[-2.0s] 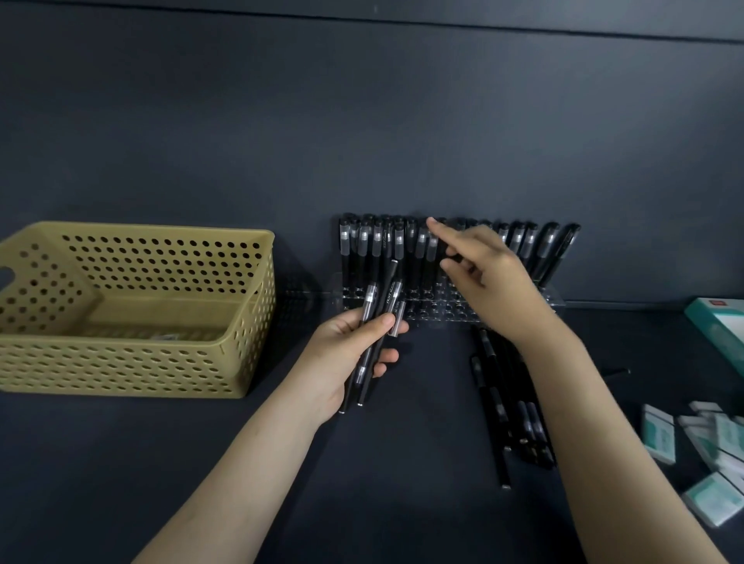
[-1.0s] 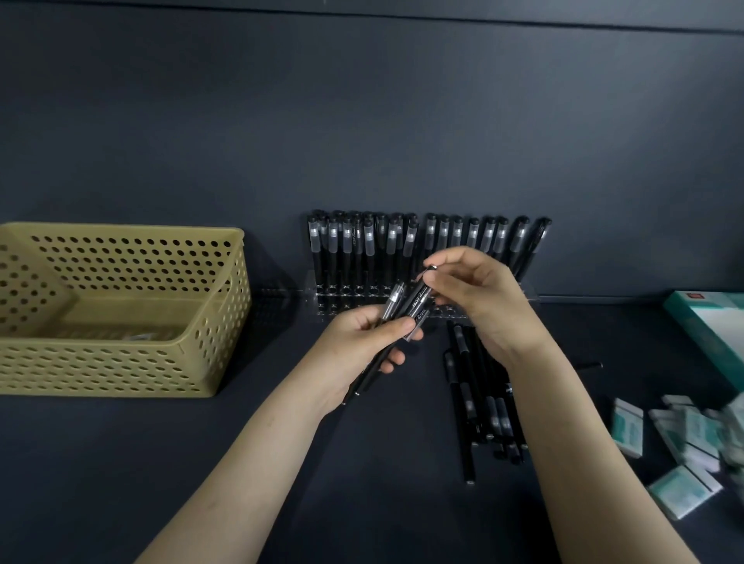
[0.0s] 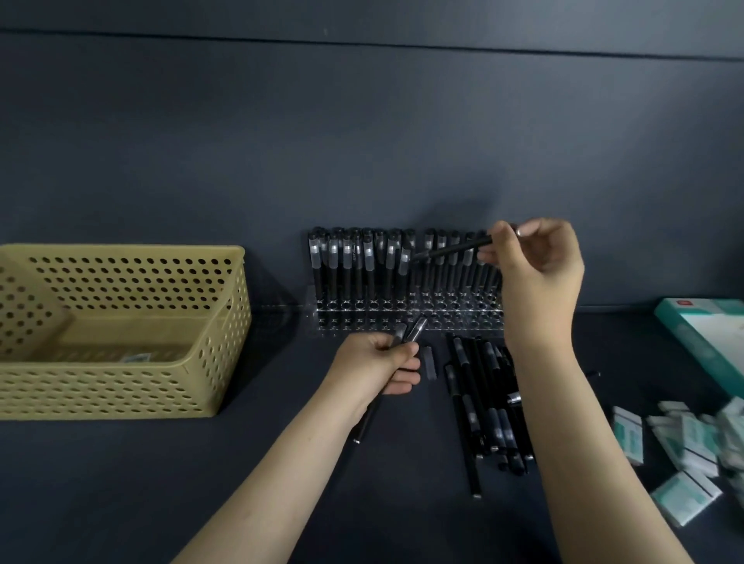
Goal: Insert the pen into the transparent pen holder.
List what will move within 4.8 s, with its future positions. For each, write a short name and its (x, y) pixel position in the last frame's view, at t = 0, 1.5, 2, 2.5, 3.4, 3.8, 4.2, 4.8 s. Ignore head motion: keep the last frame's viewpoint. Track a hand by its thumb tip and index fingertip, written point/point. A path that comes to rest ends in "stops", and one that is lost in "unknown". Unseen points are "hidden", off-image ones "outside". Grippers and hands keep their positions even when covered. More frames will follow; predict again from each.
black gel pen: (463, 247) (436, 245) (415, 265) hidden hidden hidden hidden hidden
black gel pen: (400, 352) (369, 299) (382, 291) (434, 271) (426, 266) hidden hidden hidden
black gel pen: (381, 381) (359, 338) (364, 342) (382, 333) (385, 313) (421, 307) (492, 255) (470, 263)
left hand: (415, 345)/(418, 353) (374, 285)/(389, 282) (384, 290)/(400, 295) (406, 301)/(418, 308) (389, 299)/(397, 290) (421, 305)/(426, 310) (411, 345)/(421, 326) (434, 369)/(442, 344)
right hand: (503, 224)/(522, 236) (429, 275)/(462, 193) (430, 268)/(423, 227) (448, 253)/(459, 230) (439, 259)/(437, 228) (432, 278)/(427, 257) (530, 234)/(536, 216) (492, 240)/(492, 220)

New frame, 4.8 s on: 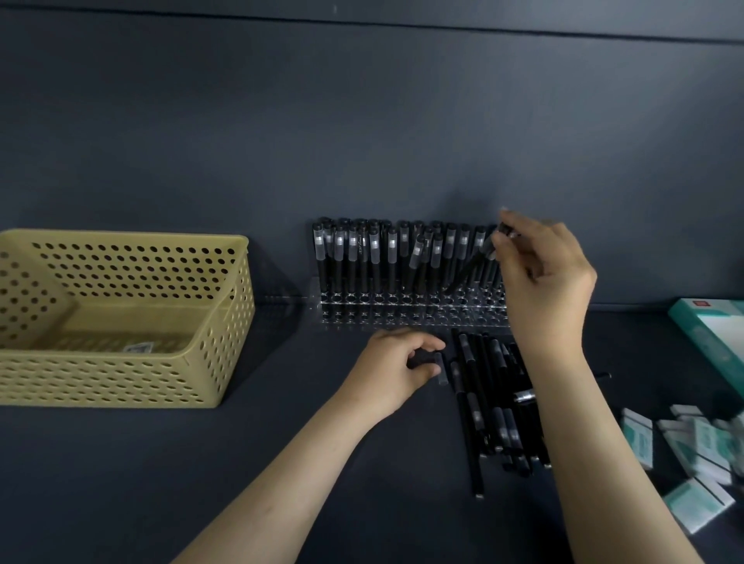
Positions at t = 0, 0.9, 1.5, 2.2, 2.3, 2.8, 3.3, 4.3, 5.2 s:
black gel pen: (479, 258) (457, 264) hidden hidden hidden hidden hidden hidden hidden
clear pen cap: (441, 369) hidden hidden hidden hidden hidden hidden (415, 376) (415, 376)
black gel pen: hidden hidden hidden hidden hidden (509, 373) (522, 327) (498, 318) (526, 257)
black gel pen: hidden hidden hidden hidden hidden hidden (497, 305) (442, 254) (440, 270)
black gel pen: hidden hidden hidden hidden hidden hidden (497, 323) (427, 256) (421, 267)
left hand: (439, 365)/(447, 341) (460, 400)/(472, 384) (439, 390)/(446, 382) (438, 376)/(445, 361) (437, 371)/(447, 359) (424, 348)/(444, 344) (478, 340)/(484, 350) (432, 284)/(445, 306) (423, 298)/(442, 301)
right hand: (504, 235)/(505, 214) (478, 370)/(469, 359) (472, 390)/(482, 337) (470, 380)/(488, 364) (470, 378)/(484, 365) (478, 360)/(484, 345) (511, 288)/(506, 271) (511, 330)/(501, 325) (510, 277)/(565, 209)

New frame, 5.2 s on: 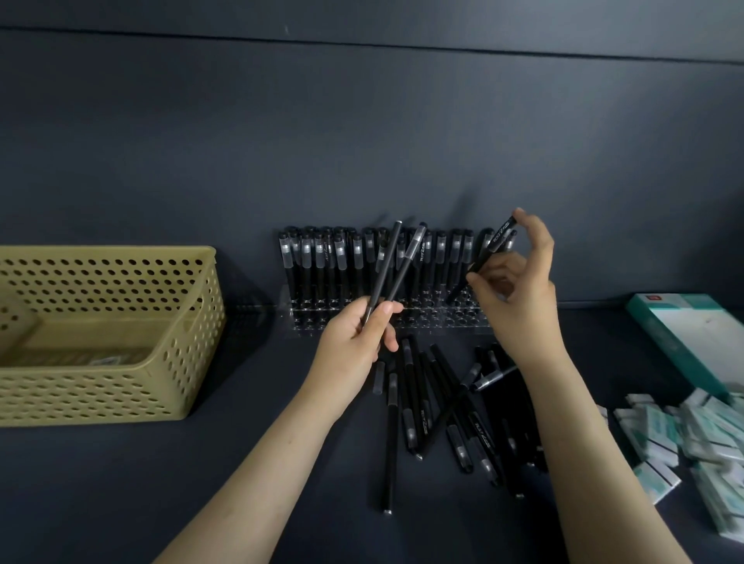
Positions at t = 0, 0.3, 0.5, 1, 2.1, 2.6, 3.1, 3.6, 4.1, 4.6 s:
black gel pen: (482, 258) (466, 265) (450, 280) (454, 279) hidden hidden hidden hidden hidden hidden
black gel pen: (402, 273) (401, 274) (400, 275) (402, 278) (425, 284) (493, 256) (469, 260) hidden hidden hidden
black gel pen: (384, 271) (382, 272) (382, 273) (384, 275) (411, 282) (391, 273) (392, 285) (400, 306) (480, 263) (483, 261)
left hand: (386, 301)/(406, 304) (387, 302)/(405, 305) (386, 302)/(404, 305) (386, 304)/(404, 310) (404, 312)/(423, 330) (379, 298)/(382, 312) (354, 309)/(362, 306) (389, 302)/(389, 288) (398, 309)/(399, 291) (391, 320)/(395, 304)
right hand: (471, 278)/(514, 212) (457, 285)/(487, 223) (452, 289)/(457, 236) (462, 268)/(467, 240) (441, 258)/(444, 233) (517, 245)/(542, 224) (476, 253)/(473, 227) (419, 294)/(417, 277) (486, 260)/(516, 210) (491, 263)/(516, 223)

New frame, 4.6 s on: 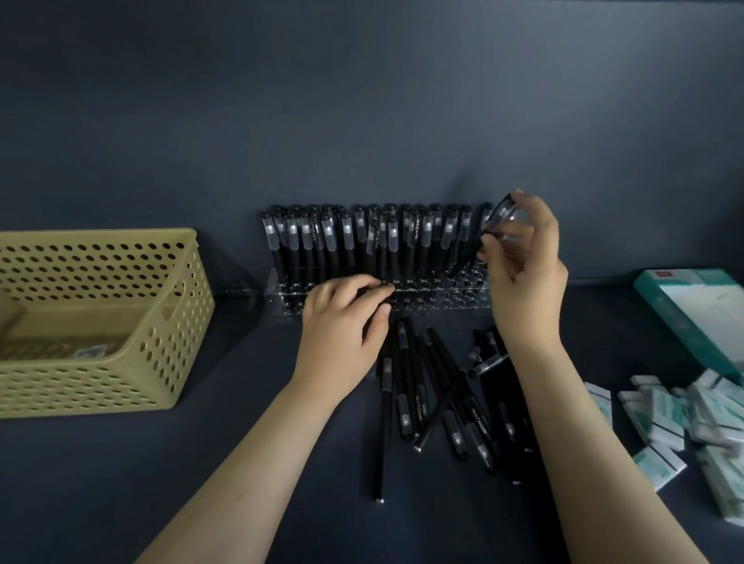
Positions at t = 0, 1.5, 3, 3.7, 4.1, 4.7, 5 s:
black gel pen: hidden hidden (478, 307) (554, 229) (521, 237) hidden hidden
black gel pen: hidden hidden (417, 331) (422, 321) (424, 315) (449, 310) (492, 261)
black gel pen: hidden hidden (411, 298) (405, 276) (402, 272) (430, 275) (424, 277)
black gel pen: hidden (390, 380) (405, 326) (410, 316) (408, 313) (420, 308) (412, 307)
left hand: (384, 303)/(388, 286) (423, 372)/(389, 359) (448, 310)/(451, 322) (437, 291)/(450, 295) (434, 291)/(433, 296) (452, 298)/(465, 300) (443, 298)/(456, 300)
right hand: (490, 240)/(517, 196) (504, 288)/(499, 261) (519, 281)/(521, 262) (589, 212)/(614, 190) (544, 216)/(548, 191) (478, 262)/(467, 248) (529, 229)/(521, 220)

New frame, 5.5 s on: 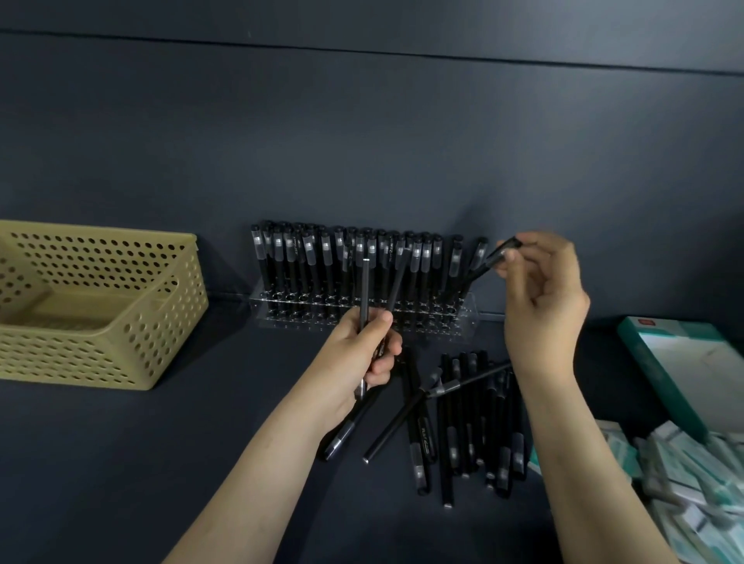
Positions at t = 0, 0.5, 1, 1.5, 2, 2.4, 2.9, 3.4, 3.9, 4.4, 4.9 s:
black gel pen: (482, 267) (447, 270) hidden hidden hidden hidden hidden hidden hidden hidden hidden
black gel pen: (392, 302) (394, 296) (438, 303) (445, 307) (512, 255) (473, 273) stops
black gel pen: (364, 323) (355, 321) (360, 323) (359, 319) (380, 315) (388, 319) (368, 317) (293, 242) (259, 251) (258, 254) (263, 272)
left hand: (390, 314)/(390, 321) (381, 309)/(386, 311) (389, 318)/(395, 322) (365, 298)/(381, 310) (370, 318)/(395, 307) (380, 320)/(387, 313) (353, 308)/(344, 297) (263, 291)/(253, 270) (262, 299)/(253, 278) (263, 300)/(255, 279) (281, 321)/(278, 321)
right hand: (516, 250)/(522, 240) (458, 252)/(456, 231) (468, 283)/(486, 270) (451, 320)/(445, 306) (502, 273)/(552, 214) (477, 280)/(486, 240) (375, 323)/(373, 306) (290, 269)/(296, 191) (258, 261)/(240, 193) (257, 264)/(239, 202) (354, 308)/(338, 273)

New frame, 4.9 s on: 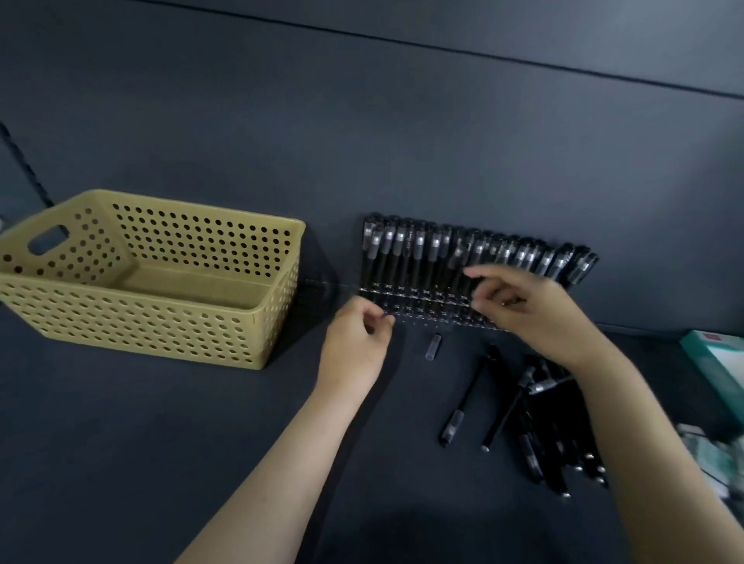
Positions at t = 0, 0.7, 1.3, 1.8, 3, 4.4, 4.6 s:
clear pen cap: (434, 347) (437, 346) (420, 336) (374, 297) (469, 351) (461, 347) (460, 348)
black gel pen: (565, 379) (547, 368) (534, 344) (450, 247) (393, 268) stops
uncapped black gel pen: hidden hidden hidden hidden (552, 376) (532, 393) (532, 392)
left hand: (389, 312)/(383, 312) (440, 353)/(438, 329) (430, 339)/(430, 331) (376, 311)/(383, 281) (465, 339)/(462, 331) (450, 339)/(450, 337) (450, 339)/(448, 335)
right hand: (473, 305)/(463, 271) (520, 389)/(504, 372) (549, 341)/(549, 334) (464, 229)/(473, 200) (532, 393)/(547, 394) (507, 387)/(514, 388) (508, 386)/(514, 388)

